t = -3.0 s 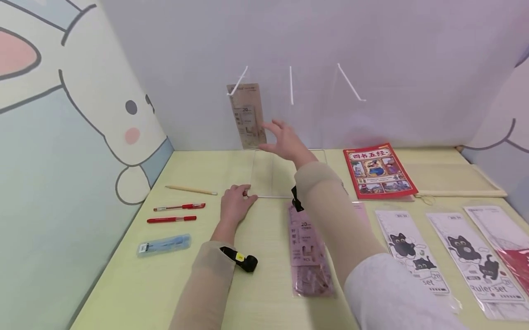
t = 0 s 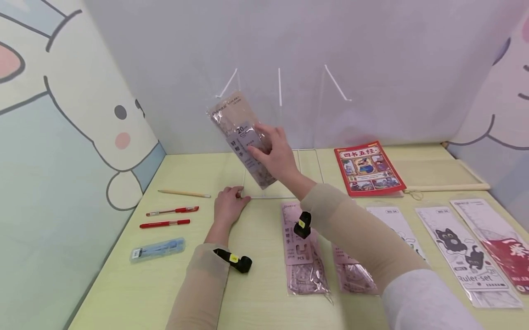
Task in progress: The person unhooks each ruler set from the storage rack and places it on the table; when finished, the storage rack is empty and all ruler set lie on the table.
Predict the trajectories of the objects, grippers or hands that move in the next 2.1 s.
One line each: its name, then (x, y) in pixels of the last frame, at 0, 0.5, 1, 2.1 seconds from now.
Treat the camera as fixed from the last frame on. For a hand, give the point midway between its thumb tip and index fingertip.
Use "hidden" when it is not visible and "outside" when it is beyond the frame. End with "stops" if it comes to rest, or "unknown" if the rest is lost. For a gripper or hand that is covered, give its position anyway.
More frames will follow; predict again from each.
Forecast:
beige ruler set in clear plastic: (244, 139) (242, 142) (271, 152) (269, 236)
right hand: (251, 136) (252, 140) (280, 149) (270, 224)

